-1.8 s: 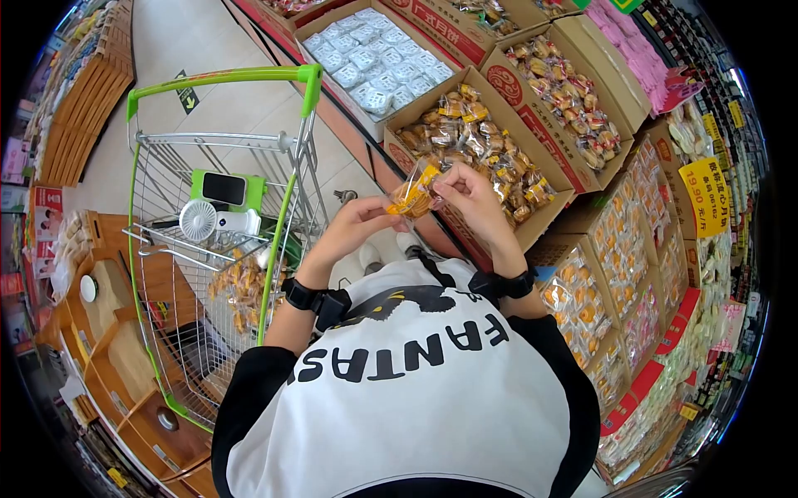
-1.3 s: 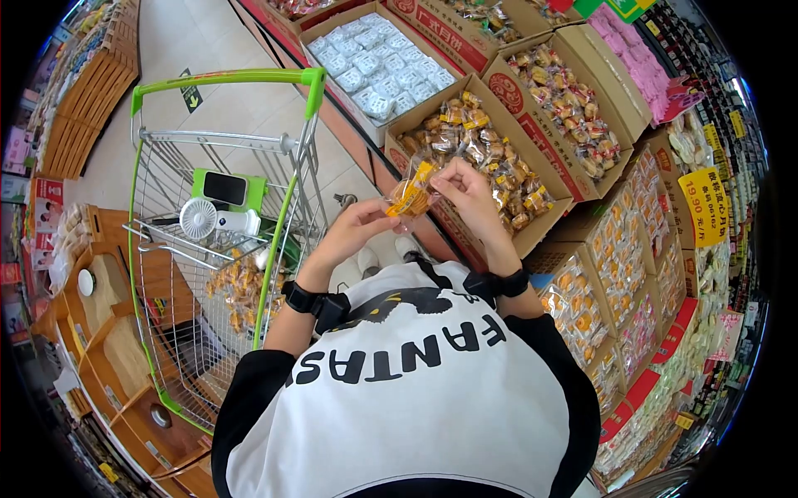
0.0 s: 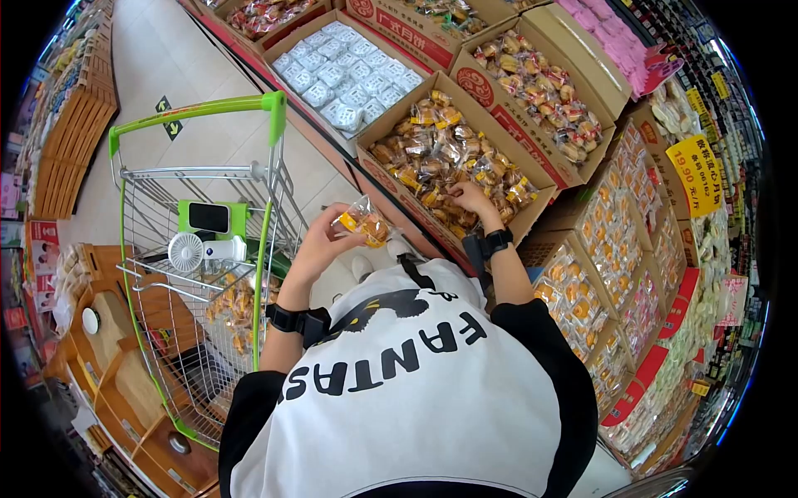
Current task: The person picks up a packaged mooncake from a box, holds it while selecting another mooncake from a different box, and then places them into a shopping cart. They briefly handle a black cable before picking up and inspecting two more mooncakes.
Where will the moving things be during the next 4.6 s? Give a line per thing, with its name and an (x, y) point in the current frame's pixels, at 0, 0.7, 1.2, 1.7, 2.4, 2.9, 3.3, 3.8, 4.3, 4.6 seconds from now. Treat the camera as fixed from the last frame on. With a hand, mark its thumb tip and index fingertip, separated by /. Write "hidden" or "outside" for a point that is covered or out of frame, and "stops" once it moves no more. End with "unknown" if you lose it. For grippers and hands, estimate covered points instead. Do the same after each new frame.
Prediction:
mooncake in clear and yellow wrapper: (367, 225) (359, 221) (359, 217) (355, 216) (355, 216) (354, 215) (350, 216) (329, 206) (303, 217) (266, 235)
mooncake in clear and yellow wrapper: hidden (459, 161) (441, 153) (433, 149) (449, 151) (445, 154) (427, 156) (351, 204) (319, 221) (277, 248)
left hand: (364, 235)/(360, 212) (357, 230)/(352, 209) (357, 228)/(353, 206) (354, 227)/(348, 206) (353, 227)/(347, 205) (350, 222)/(346, 205) (346, 222)/(341, 204) (331, 218)/(317, 211) (311, 239)/(297, 232) (271, 256)/(258, 261)
right hand: (451, 199)/(450, 188) (455, 168)/(465, 161) (454, 164)/(449, 141) (450, 180)/(447, 161) (450, 167)/(469, 125) (466, 146)/(455, 133) (444, 155)/(443, 140) (368, 194)/(359, 175) (314, 241)/(306, 198) (279, 268)/(261, 221)

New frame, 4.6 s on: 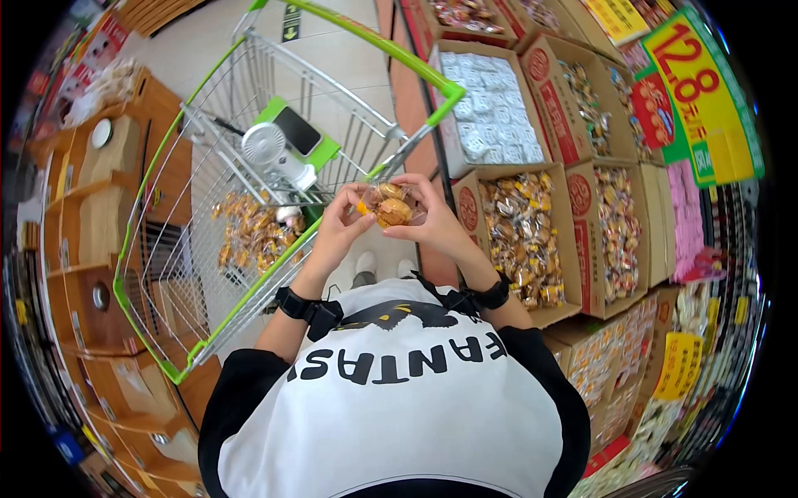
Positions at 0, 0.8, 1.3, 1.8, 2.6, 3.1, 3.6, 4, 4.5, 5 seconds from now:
mooncake in clear and yellow wrapper: (387, 194) (269, 256) (236, 263) hidden hidden hidden hidden hidden hidden hidden
mooncake in clear and yellow wrapper: (395, 213) (278, 256) (244, 259) hidden hidden hidden hidden hidden hidden hidden
left hand: (376, 214)/(360, 209) (265, 268)/(249, 256) (234, 270)/(226, 265) (229, 257)/(236, 253) (351, 208)/(359, 206) (430, 211)/(437, 213) (450, 219)/(457, 225) (448, 218)/(454, 223) (443, 215)/(450, 219) (441, 214)/(446, 218)
right hand: (386, 231)/(395, 179) (284, 256)/(280, 227) (244, 253)/(247, 238) (276, 252)/(269, 248) (415, 220)/(405, 215) (496, 244)/(488, 237) (552, 278)/(543, 276) (522, 271)/(517, 273) (496, 268)/(495, 268) (492, 274)/(496, 271)

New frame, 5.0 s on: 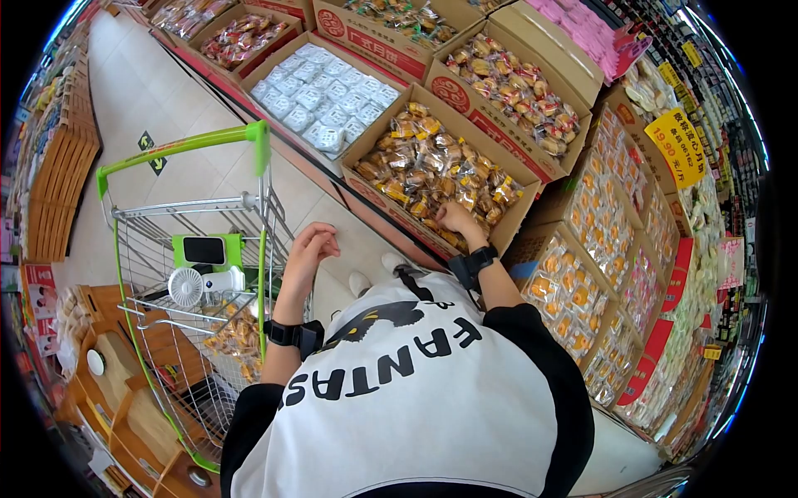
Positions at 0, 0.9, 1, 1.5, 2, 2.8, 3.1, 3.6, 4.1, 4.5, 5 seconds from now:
mooncake in clear and yellow wrapper: hidden (442, 185) (432, 178) (381, 206) (363, 233) (353, 223) (355, 222) (358, 226) (361, 252) (354, 249) (342, 248)
left hand: (326, 232)/(334, 230) (330, 237)/(339, 238) (332, 238)/(341, 238) (332, 235)/(342, 232) (341, 236)/(341, 236) (332, 228)/(332, 234) (335, 228)/(334, 234) (335, 230)/(332, 235) (331, 238)/(334, 259) (324, 236)/(332, 250) (330, 249)/(319, 244)
right hand: (438, 222)/(439, 216) (457, 182)/(461, 182) (452, 176)/(456, 177) (412, 195)/(413, 196) (382, 216)/(381, 214) (376, 220)/(379, 222) (378, 217)/(381, 220) (384, 222)/(388, 225) (379, 227)/(381, 242) (378, 227)/(378, 244) (412, 187)/(410, 195)

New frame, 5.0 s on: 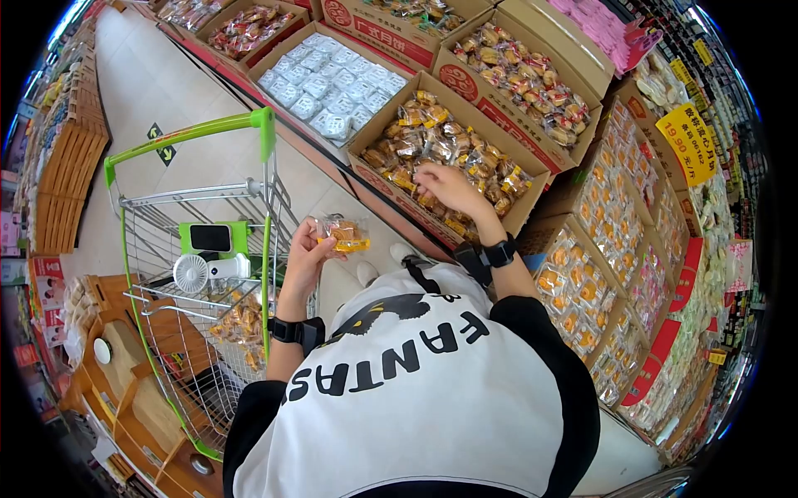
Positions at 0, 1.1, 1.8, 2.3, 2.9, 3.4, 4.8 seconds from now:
mooncake in clear and yellow wrapper: hidden hidden hidden hidden hidden (447, 153) (374, 203)
left hand: (333, 235)/(322, 230) (341, 238)/(335, 220) (343, 242)/(337, 222) (342, 239)/(337, 221) (338, 241)/(331, 223) (337, 239)/(331, 221) (333, 227)/(329, 211)
right hand: (417, 173)/(415, 182) (432, 191)/(429, 178) (433, 193)/(430, 189) (427, 199)/(423, 196) (424, 200)/(429, 203) (442, 157)/(464, 161) (388, 205)/(378, 175)

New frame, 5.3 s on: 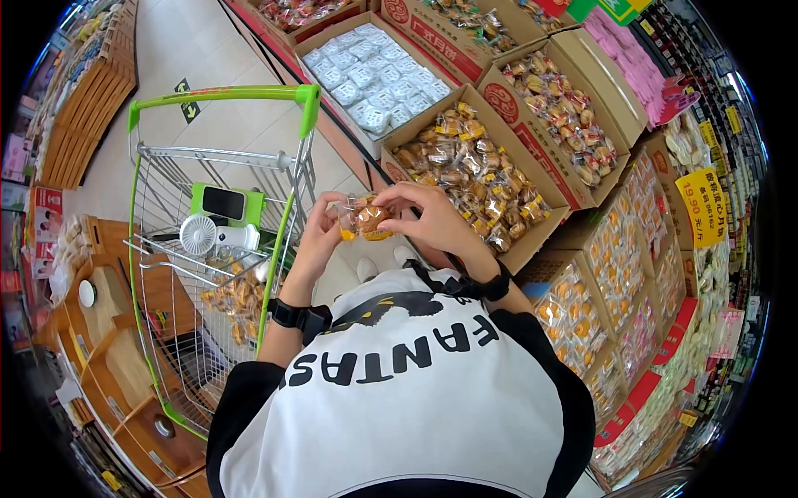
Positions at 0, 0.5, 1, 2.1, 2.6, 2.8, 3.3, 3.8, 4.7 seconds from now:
mooncake in clear and yellow wrapper: (354, 219) (352, 219) (330, 230) (249, 338) (218, 343) hidden hidden hidden hidden
mooncake in clear and yellow wrapper: (373, 219) (369, 220) (343, 230) (253, 332) (221, 335) hidden hidden hidden hidden
left hand: (352, 215)/(347, 198) (346, 220)/(342, 201) (340, 243)/(322, 215) (252, 342)/(242, 330) (217, 347)/(214, 343) (195, 355)/(194, 350) (227, 319)/(230, 312) (268, 259)/(275, 252) (356, 207)/(366, 208)
right hand: (386, 225)/(380, 202) (381, 226)/(380, 202) (350, 241)/(347, 186) (257, 337)/(234, 314) (223, 341)/(212, 314) (220, 339)/(205, 316) (270, 310)/(264, 309) (309, 256)/(301, 251) (443, 196)/(437, 187)

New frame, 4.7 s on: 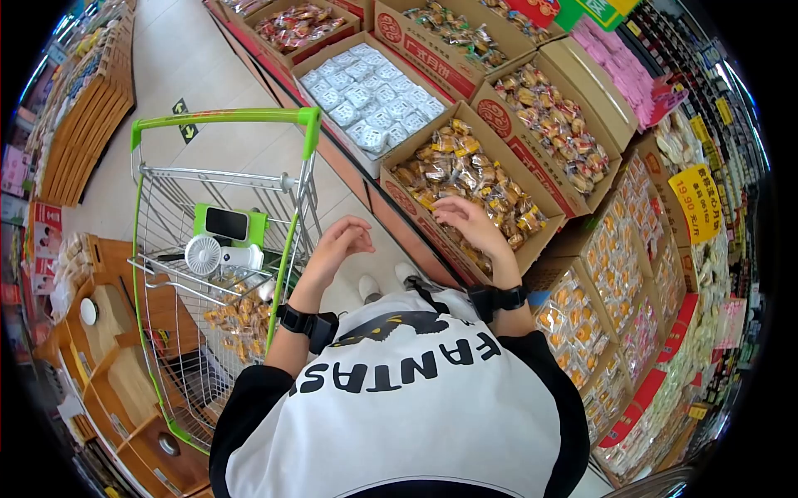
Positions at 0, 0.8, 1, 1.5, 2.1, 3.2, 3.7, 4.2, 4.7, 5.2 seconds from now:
mooncake in clear and yellow wrapper: hidden hidden hidden (442, 210) (444, 200) (366, 240) (367, 242) (362, 245) (360, 244) (353, 245)
left hand: (359, 226)/(368, 226) (357, 231)/(366, 228) (353, 232)/(363, 228) (351, 231)/(360, 227) (349, 230)/(358, 230) (345, 229)/(349, 234) (345, 234)/(348, 239) (338, 237)/(341, 242) (336, 239)/(338, 244) (329, 242)/(333, 246)
right hand: (442, 212)/(436, 204) (437, 205)/(432, 206) (433, 204)/(429, 206) (437, 203)/(433, 203) (455, 203)/(452, 200) (403, 249)/(394, 243) (423, 185)/(420, 184) (414, 189)/(408, 177) (413, 185)/(406, 172) (435, 174)/(434, 171)

